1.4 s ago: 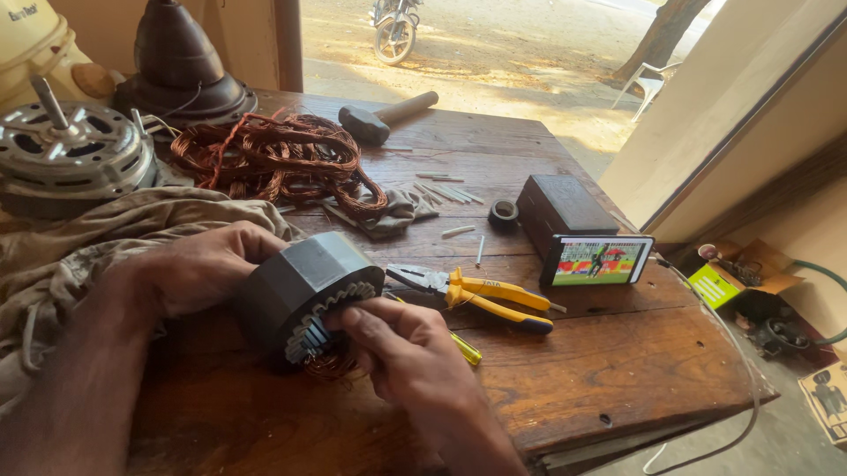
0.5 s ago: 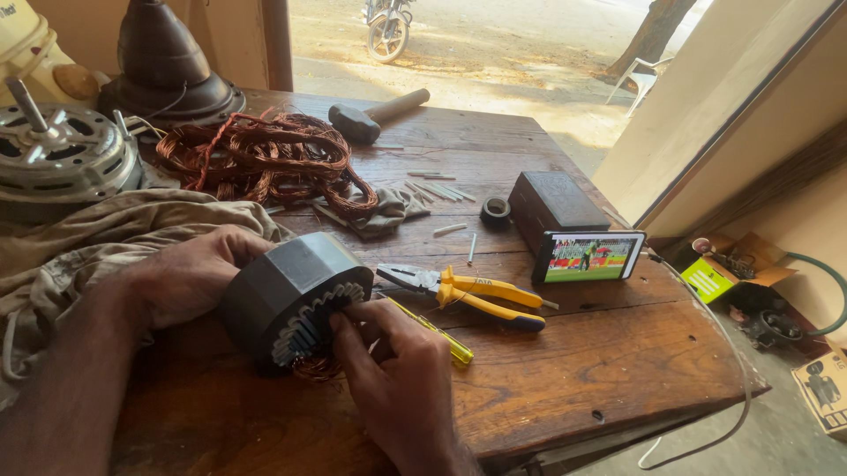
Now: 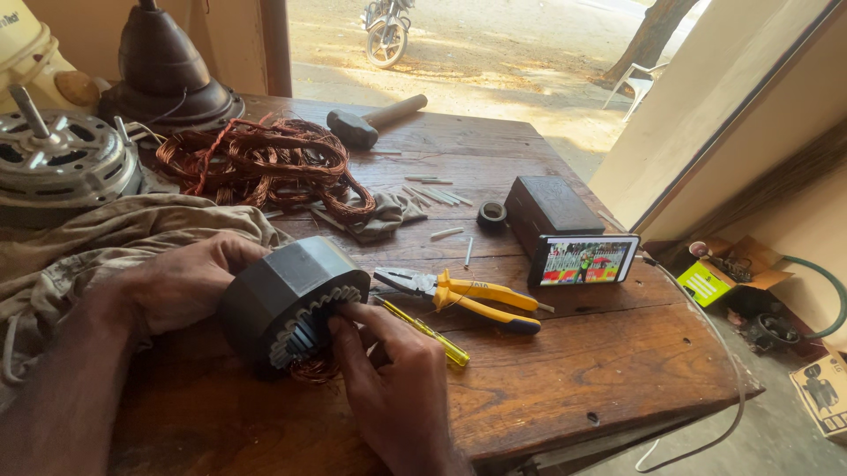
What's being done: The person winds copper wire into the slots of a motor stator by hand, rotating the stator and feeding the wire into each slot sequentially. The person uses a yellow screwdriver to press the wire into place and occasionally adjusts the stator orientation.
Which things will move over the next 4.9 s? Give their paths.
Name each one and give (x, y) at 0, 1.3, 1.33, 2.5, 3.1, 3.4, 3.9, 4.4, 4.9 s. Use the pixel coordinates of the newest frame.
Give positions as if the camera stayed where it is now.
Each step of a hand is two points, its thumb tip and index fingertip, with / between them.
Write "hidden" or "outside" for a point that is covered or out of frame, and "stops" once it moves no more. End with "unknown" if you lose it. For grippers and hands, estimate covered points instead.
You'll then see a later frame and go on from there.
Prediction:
left hand: (279, 297)/(305, 295) (285, 296)/(308, 291) (284, 295)/(307, 290) (277, 303)/(301, 282) (283, 303)/(308, 285) (275, 300)/(304, 283) (277, 298)/(301, 273) (273, 297)/(288, 274) (257, 236)/(291, 263)
right hand: (338, 324)/(339, 306) (334, 330)/(332, 322) (334, 330)/(331, 324) (342, 328)/(344, 306) (339, 340)/(344, 333) (340, 322)/(320, 333) (327, 334)/(313, 329) stops

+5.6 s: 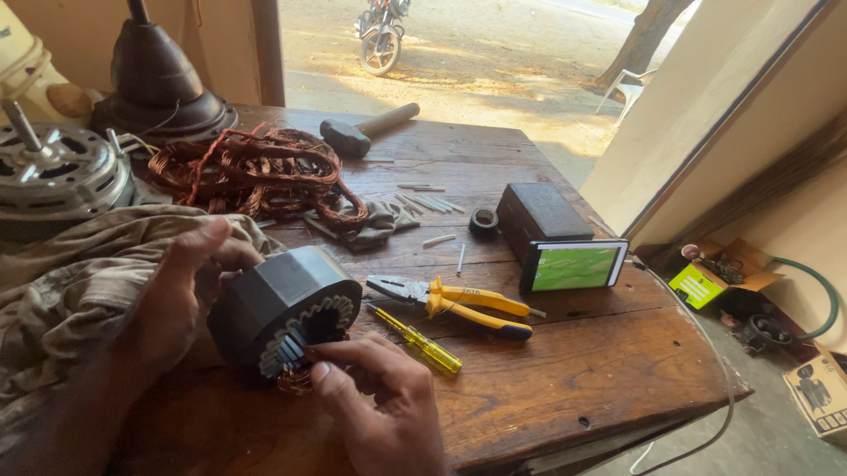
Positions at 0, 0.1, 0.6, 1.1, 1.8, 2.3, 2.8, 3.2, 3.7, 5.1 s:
left hand: (217, 223)/(264, 277) (211, 219)/(267, 277) (219, 224)/(258, 266) (254, 238)/(289, 272) (237, 225)/(267, 267) (250, 231)/(266, 281) (276, 281)/(299, 278) (281, 278)/(312, 274) (280, 272)/(311, 273) (256, 240)/(291, 292)
right hand: (323, 368)/(315, 352) (321, 378)/(313, 351) (338, 366)/(329, 368) (351, 344)/(364, 342) outside (295, 462)/(301, 447) (343, 344)/(355, 337) (329, 346)/(347, 343) (334, 349)/(346, 338) (329, 346)/(334, 329)

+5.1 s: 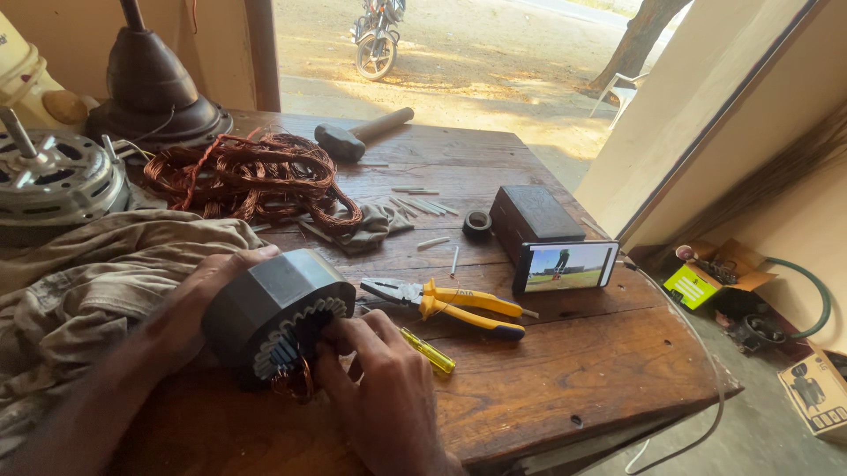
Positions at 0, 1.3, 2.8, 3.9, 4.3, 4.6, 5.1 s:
left hand: (251, 244)/(287, 295) (272, 291)/(291, 297) (264, 320)/(291, 302) (263, 296)/(277, 275) (262, 316)/(287, 289) (265, 312)/(289, 289) (270, 318)/(294, 296)
right hand: (324, 348)/(329, 331) (320, 325)/(317, 345) (320, 337)/(329, 349) (321, 338)/(339, 351) (306, 335)/(316, 342) (306, 327)/(303, 334) (347, 337)/(331, 336)

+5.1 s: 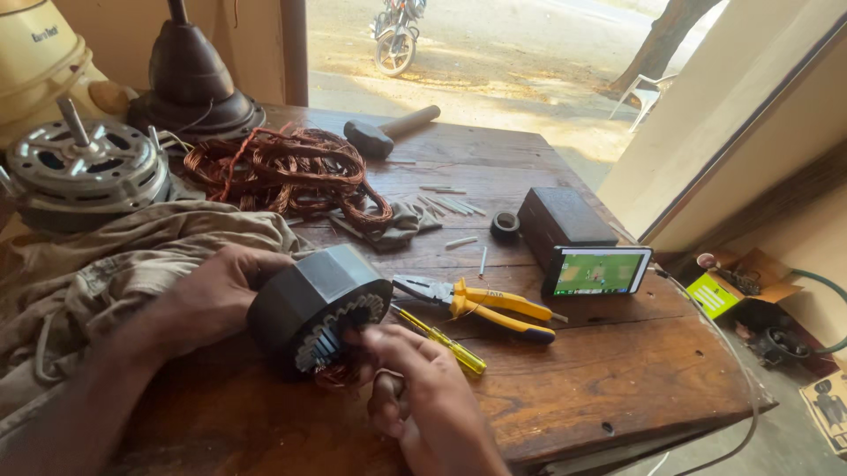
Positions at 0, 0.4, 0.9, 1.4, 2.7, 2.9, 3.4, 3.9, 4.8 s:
left hand: (297, 311)/(321, 291) (279, 303)/(298, 281) (279, 305)/(305, 288) (284, 313)/(303, 294) (286, 308)/(306, 288) (286, 312)/(312, 291) (285, 317)/(312, 286) (284, 301)/(299, 285) (280, 296)/(295, 276)
right hand: (374, 333)/(358, 332) (363, 336)/(335, 345) (373, 321)/(351, 334) (354, 329)/(364, 357) (352, 340)/(354, 362) (343, 329)/(326, 325) (337, 345)/(320, 337) (338, 328)/(340, 328) (361, 360)/(361, 353)

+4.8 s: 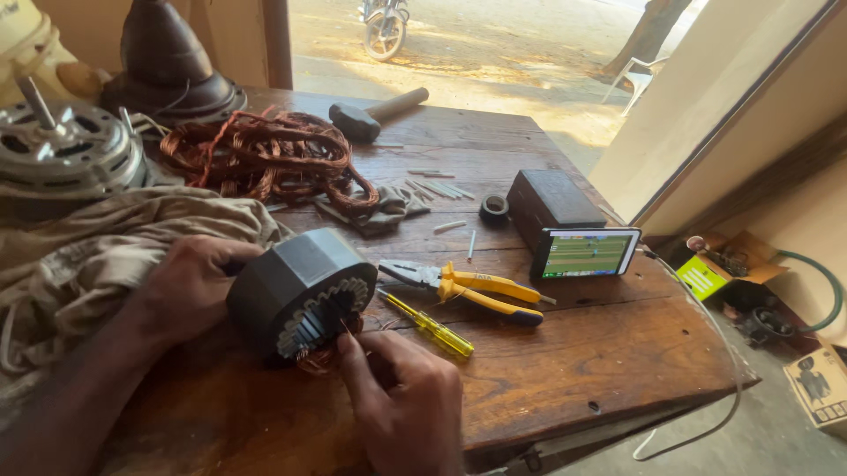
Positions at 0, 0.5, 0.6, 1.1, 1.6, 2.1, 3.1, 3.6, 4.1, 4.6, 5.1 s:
small copper wire coil: (320, 356) (347, 327) (344, 332) (321, 358) (314, 361) stops
left hand: (267, 283)/(282, 263) (263, 230)/(290, 273) (249, 228)/(274, 272) (251, 197)/(286, 228) (253, 216)/(301, 255) (253, 218)/(280, 245) (255, 211)/(271, 292) (270, 202)/(295, 242) (266, 211)/(307, 271) (275, 212)/(303, 277) (279, 214)/(295, 281)
right hand: (349, 345)/(350, 339) (310, 360)/(311, 316) (292, 379)/(303, 326) (370, 319)/(380, 310) (340, 326)/(370, 333) (342, 327)/(363, 329) (347, 331)/(363, 327) (346, 319)/(360, 319) (344, 325)/(354, 327) (344, 322)/(361, 318) (349, 320)/(362, 316)

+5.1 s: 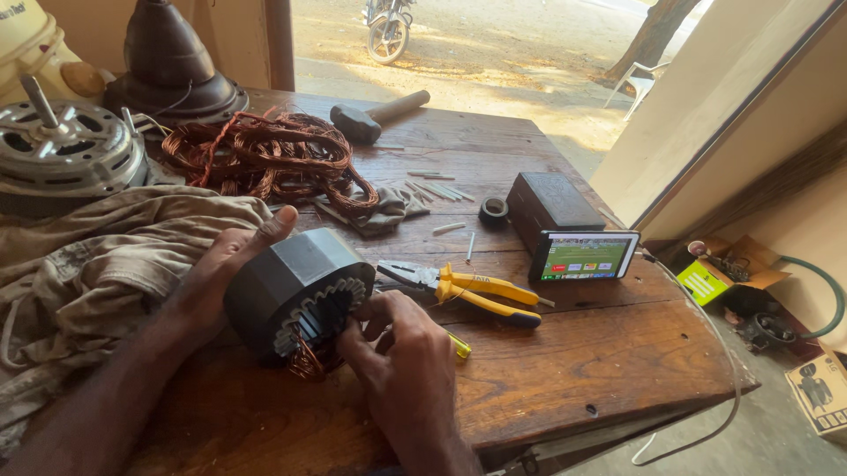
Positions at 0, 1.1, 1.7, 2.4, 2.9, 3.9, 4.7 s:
left hand: (278, 215)/(294, 282) (268, 208)/(325, 244) (271, 214)/(319, 262) (276, 212)/(322, 262) (284, 215)/(322, 249) (274, 213)/(308, 252) (254, 212)/(281, 253)
right hand: (347, 321)/(360, 317) (340, 325)/(353, 316) (335, 317)/(341, 312) (330, 319)/(329, 311) (337, 320)/(335, 305) (336, 321)/(330, 312) (330, 318)/(324, 333)

